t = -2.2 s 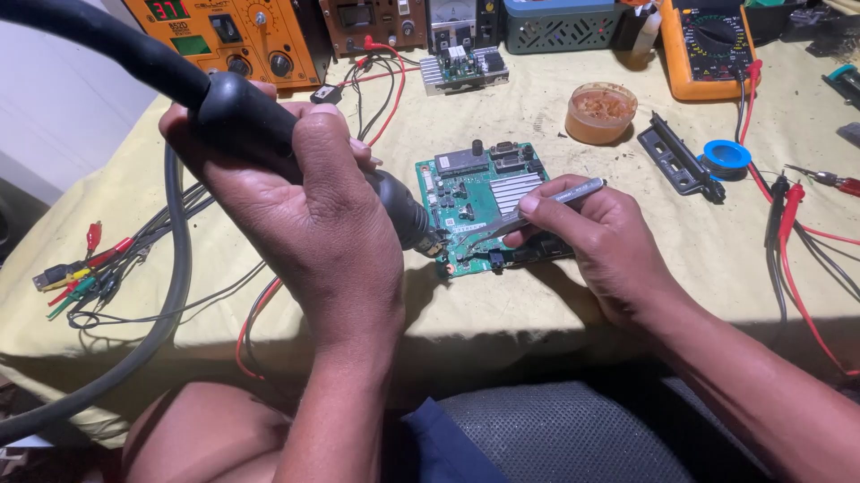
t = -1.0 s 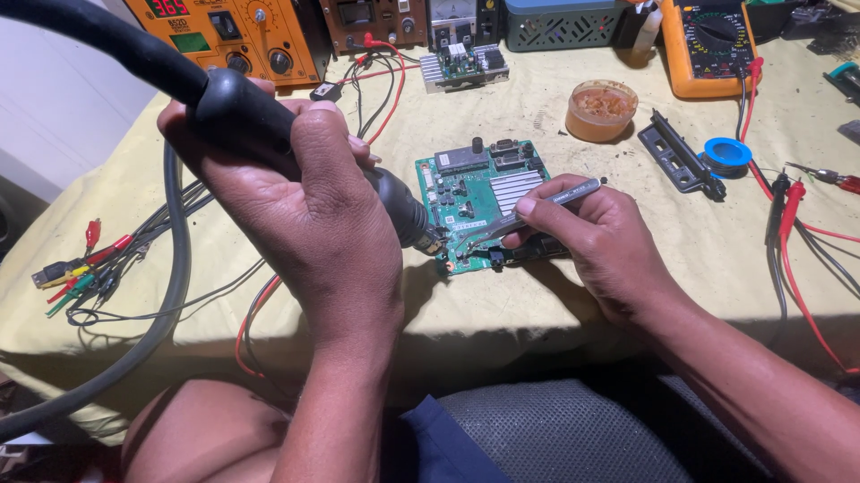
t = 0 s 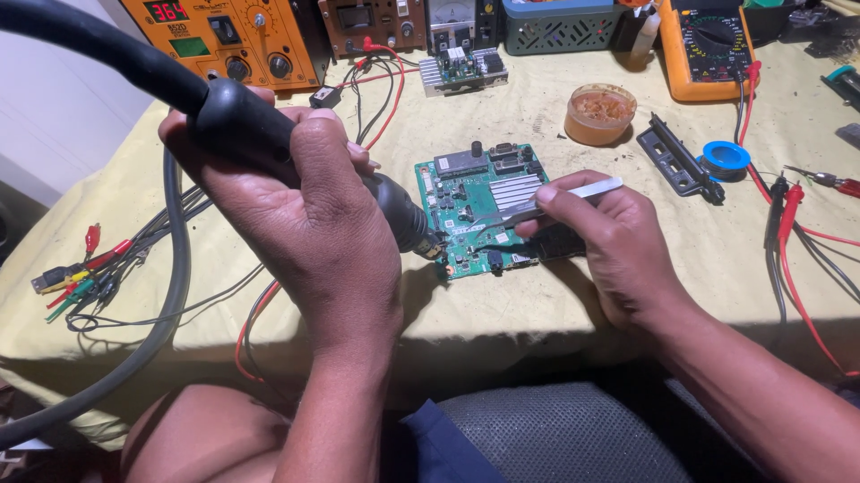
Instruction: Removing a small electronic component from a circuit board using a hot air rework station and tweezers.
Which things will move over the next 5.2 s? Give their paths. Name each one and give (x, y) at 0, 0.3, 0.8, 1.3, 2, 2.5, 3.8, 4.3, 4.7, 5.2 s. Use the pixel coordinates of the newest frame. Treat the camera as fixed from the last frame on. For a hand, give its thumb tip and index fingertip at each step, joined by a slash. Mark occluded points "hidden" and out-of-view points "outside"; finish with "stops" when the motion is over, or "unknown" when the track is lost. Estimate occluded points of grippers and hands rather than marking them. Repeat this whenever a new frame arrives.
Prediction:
black hot air gun handpiece: (296, 157) (318, 155) (337, 149) (335, 144) (335, 163) (327, 182) (326, 211) (328, 212) (329, 204) (319, 204)
curved metal tweezers: (544, 205) (559, 199) (570, 195) stops
left hand: (309, 116)/(241, 109) (328, 113)/(274, 113) (353, 106)/(295, 99) (356, 102)/(262, 73) (350, 122)/(289, 121) (334, 140)/(260, 145) (337, 177)/(250, 175) (342, 177)/(267, 175) (343, 173)/(262, 166) (331, 166)/(246, 166)
right hand: (537, 194)/(542, 195) (553, 182)/(555, 185) (562, 179)/(570, 182) stops

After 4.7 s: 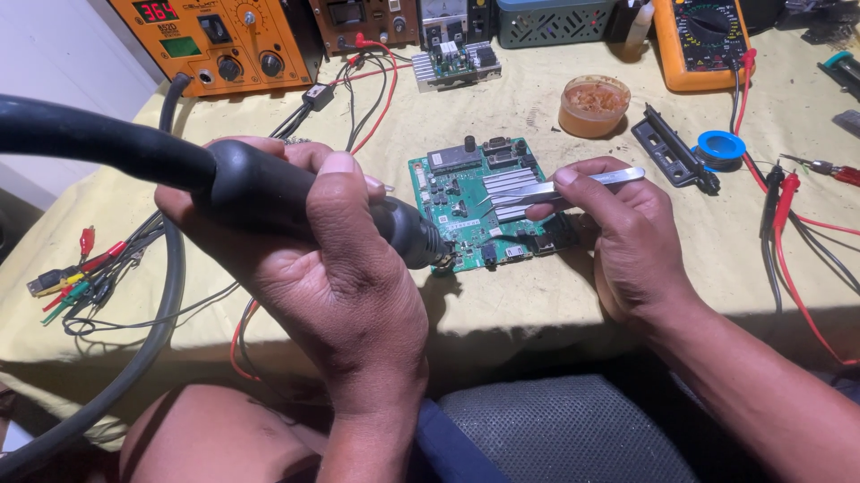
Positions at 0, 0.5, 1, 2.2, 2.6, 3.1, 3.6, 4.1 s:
black hot air gun handpiece: (312, 203) (302, 203) (304, 203) (303, 198) (305, 196) (305, 195) (291, 194) (288, 149)
curved metal tweezers: (564, 188) (564, 187) (563, 187) (564, 187) (564, 187) (564, 187) (567, 176) (703, 137)
left hand: (325, 171)/(242, 166) (313, 164)/(227, 166) (316, 166)/(204, 161) (315, 159)/(216, 155) (317, 154)/(229, 154) (316, 154)/(224, 157) (305, 151)/(217, 157) (294, 107)/(108, 132)
right hand: (558, 173)/(566, 177) (558, 174)/(566, 177) (560, 173)/(568, 177) (558, 173)/(566, 176) (558, 174)/(566, 178) (559, 173)/(568, 177) (556, 168)/(550, 159) (685, 138)/(694, 116)

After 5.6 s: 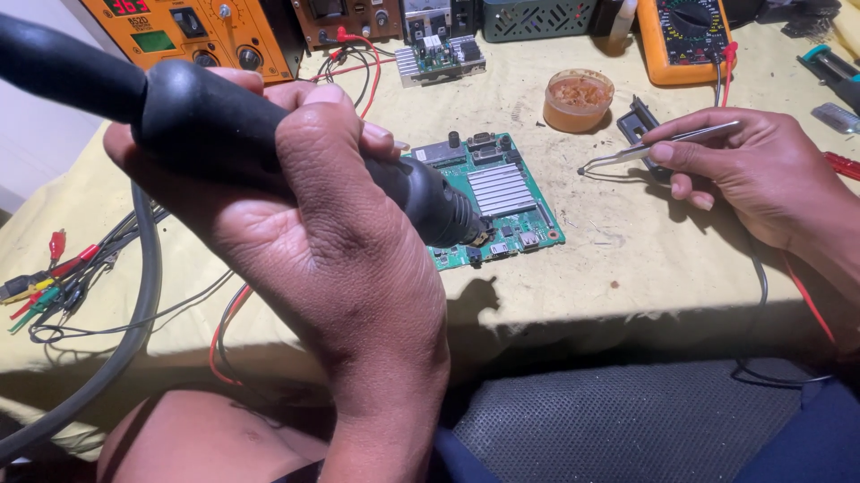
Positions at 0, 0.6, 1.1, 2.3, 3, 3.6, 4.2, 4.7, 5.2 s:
black hot air gun handpiece: (298, 156) (267, 140) (309, 140) (311, 138) (311, 138) (301, 134) (295, 136) stops
curved metal tweezers: (658, 146) (662, 145) (660, 151) (685, 132) (665, 137) (566, 176) (517, 197) stops
tiny black electronic component: (580, 172) (581, 167) (578, 173) (615, 122) (579, 145) (484, 213) (453, 239) stops
left hand: (304, 107)/(137, 109) (268, 99)/(119, 80) (317, 102)/(226, 75) (319, 97)/(251, 88) (316, 103)/(252, 88) (312, 97)/(221, 70) (303, 99)/(224, 81) (306, 101)/(227, 83) (305, 97)/(201, 79)
right hand: (651, 152)/(643, 142) (658, 152)/(650, 139) (652, 154)/(644, 144) (697, 127)/(689, 132) (672, 135)/(665, 130) (561, 178)/(563, 170) (511, 203)/(508, 192) (504, 206)/(504, 197) (503, 208)/(503, 198)

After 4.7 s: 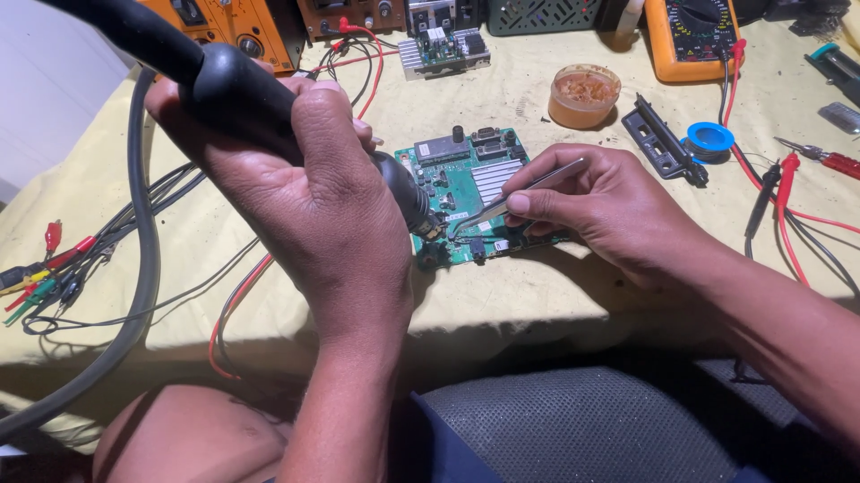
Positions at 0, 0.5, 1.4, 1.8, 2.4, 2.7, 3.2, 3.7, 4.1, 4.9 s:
curved metal tweezers: (519, 197) (517, 198) (523, 197) (522, 197) (528, 195) (560, 173) (591, 173) stops
left hand: (309, 93)/(227, 73) (307, 89)/(200, 68) (305, 89)/(212, 73) (304, 88)/(187, 71) (302, 87)/(215, 75) (313, 92)/(221, 69) (308, 88)/(206, 64) (311, 91)/(232, 68) (312, 89)/(231, 69) (314, 80)/(222, 57)
right hand: (507, 204)/(508, 195) (507, 205)/(507, 196) (514, 203)/(511, 194) (514, 205)/(511, 195) (522, 201)/(517, 189) (558, 177)/(558, 162) (595, 175)/(593, 160) stops

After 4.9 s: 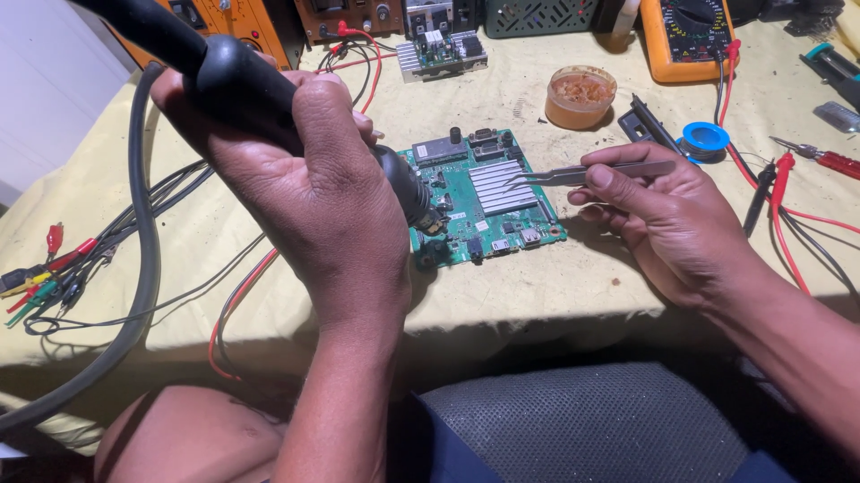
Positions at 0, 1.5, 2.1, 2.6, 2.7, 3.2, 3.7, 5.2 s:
left hand: (311, 81)/(221, 59) (301, 88)/(235, 83) (303, 90)/(219, 73) (301, 87)/(221, 76) (303, 88)/(225, 79) (306, 91)/(249, 93) (299, 87)/(227, 78) (299, 86)/(238, 96)

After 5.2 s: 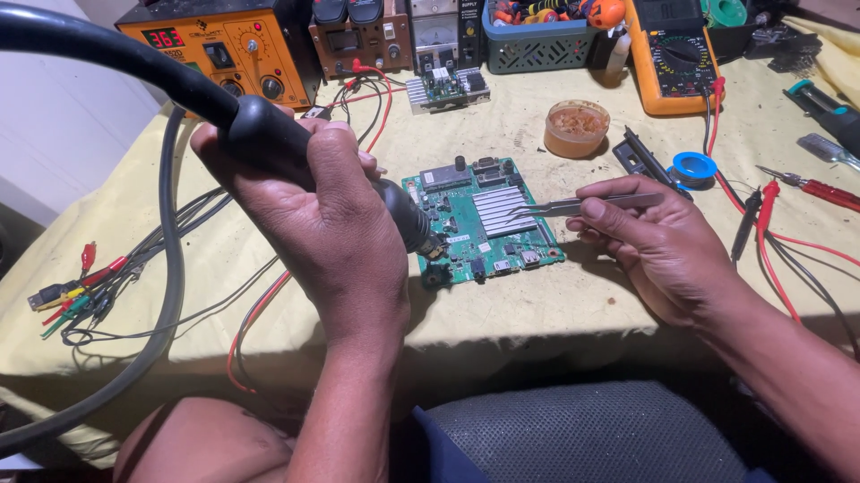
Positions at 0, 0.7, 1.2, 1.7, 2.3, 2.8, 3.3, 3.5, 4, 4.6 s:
black hot air gun handpiece: (318, 169) (328, 172) (322, 171) (322, 172) (323, 172) (322, 169) (319, 174) (319, 174) (330, 167) (335, 158)
left hand: (324, 127)/(272, 135) (332, 138)/(282, 140) (327, 132)/(276, 138) (328, 130)/(273, 135) (329, 131)/(281, 141) (328, 131)/(279, 138) (325, 133)/(281, 143) (325, 135)/(280, 145) (335, 127)/(285, 133) (340, 120)/(295, 122)

